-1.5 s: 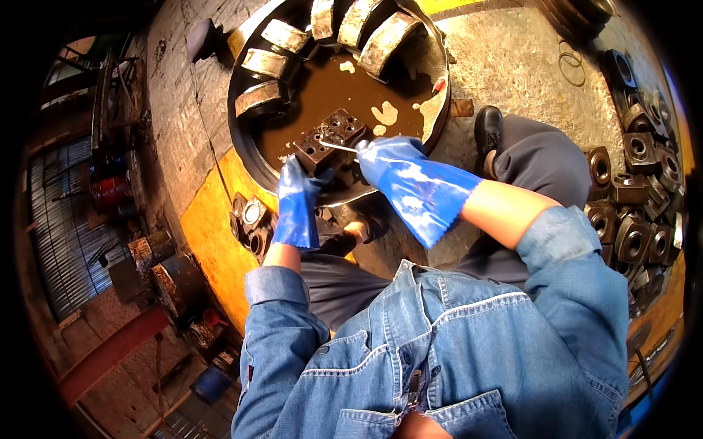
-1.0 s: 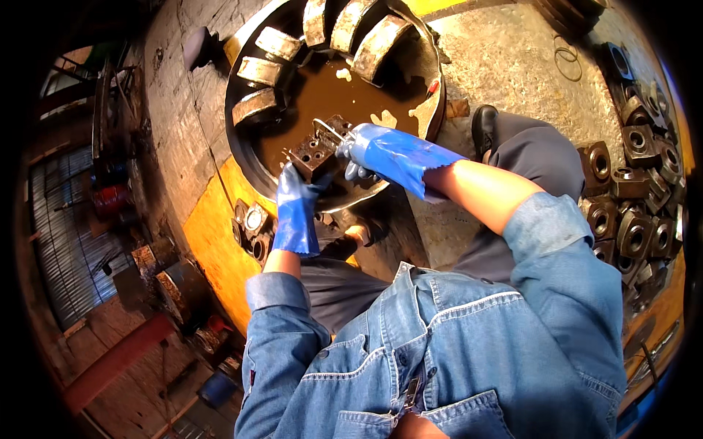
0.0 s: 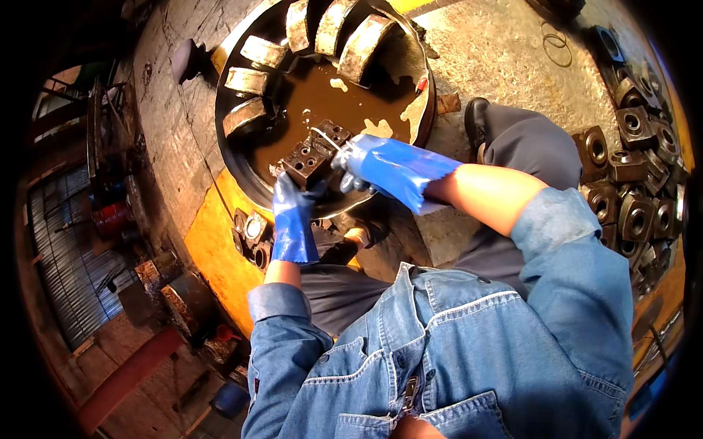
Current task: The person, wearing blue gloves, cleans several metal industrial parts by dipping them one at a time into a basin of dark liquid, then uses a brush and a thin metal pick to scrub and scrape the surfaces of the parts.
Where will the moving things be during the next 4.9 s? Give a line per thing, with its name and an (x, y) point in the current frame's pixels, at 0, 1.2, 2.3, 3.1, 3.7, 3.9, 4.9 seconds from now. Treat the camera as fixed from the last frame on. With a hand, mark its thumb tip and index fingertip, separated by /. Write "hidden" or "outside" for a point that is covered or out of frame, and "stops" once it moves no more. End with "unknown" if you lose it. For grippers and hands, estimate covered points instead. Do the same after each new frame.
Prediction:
dark curved metal block with drilled holes: (315, 154) (315, 150) (313, 155) (324, 145) stops
thin bent metal pick: (327, 138) (326, 128) (329, 141) (377, 134) (421, 140) (425, 83) hidden
scrub brush with red-tipped handle: (421, 87) (421, 87) (421, 87) (421, 87) hidden hidden (356, 86)
left hand: (311, 175)/(291, 173) (324, 178)/(293, 170) (318, 175)/(299, 169) (328, 173)/(298, 160) stops
right hand: (340, 168)/(336, 173) (340, 153)/(336, 162) (345, 164)/(344, 170) (415, 133)/(418, 126) (433, 132)/(429, 124) (437, 74)/(428, 63) (355, 72)/(365, 69)

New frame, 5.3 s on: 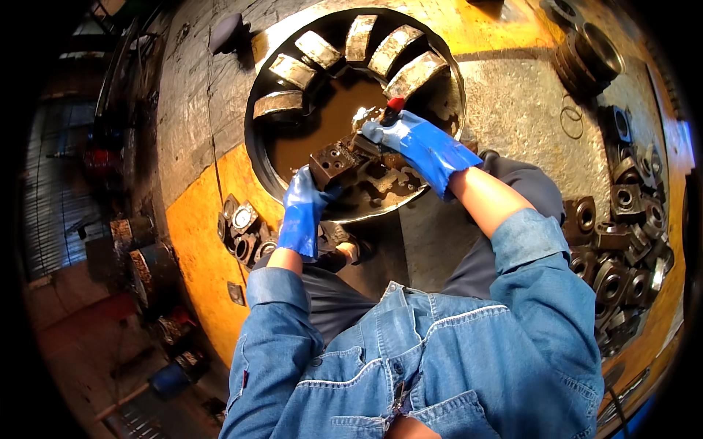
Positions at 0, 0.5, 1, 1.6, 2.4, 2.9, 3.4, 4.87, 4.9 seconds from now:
dark curved metal block with drilled holes: (342, 161) (330, 169) (328, 170) (331, 169) (329, 165) (334, 164) (336, 164) (342, 157) (341, 157)
scrub brush with red-tipped handle: (381, 123) (370, 104) (352, 122) (369, 107) (373, 125) (373, 121) (380, 124) (400, 117) (400, 115)
left hand: (343, 187)/(315, 168) (317, 192)/(300, 182) (311, 186)/(301, 177) (305, 180)/(306, 177) (304, 172)/(310, 175) (333, 183)/(308, 175) (338, 188)/(311, 178) (337, 182)/(310, 171) (336, 183)/(309, 170)
right hand: (375, 117)/(370, 122) (352, 108)/(364, 126) (338, 133)/(355, 141) (360, 126)/(362, 127) (365, 143)/(372, 146) (362, 123)/(363, 118) (374, 124)/(380, 125) (398, 122)/(406, 118) (397, 116)/(404, 110)

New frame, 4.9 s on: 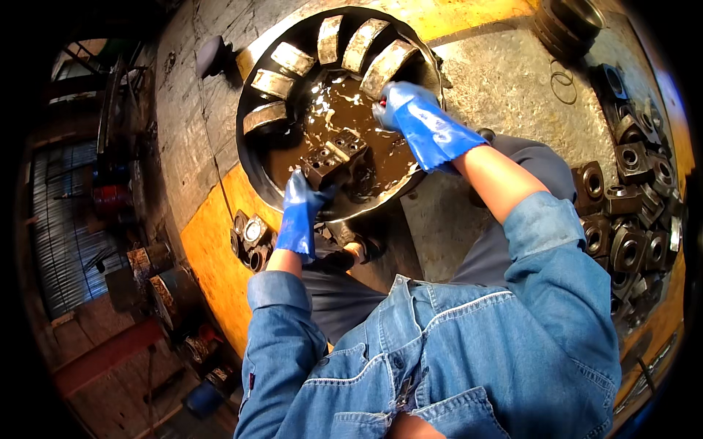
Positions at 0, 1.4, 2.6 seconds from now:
dark curved metal block with drilled holes: (335, 158) (342, 159) (354, 184)
left hand: (334, 184)/(306, 175) (330, 146)/(349, 151) (334, 161)/(327, 137)
right hand: (379, 109)/(386, 102) (343, 175)/(357, 179) (315, 190)/(336, 183)

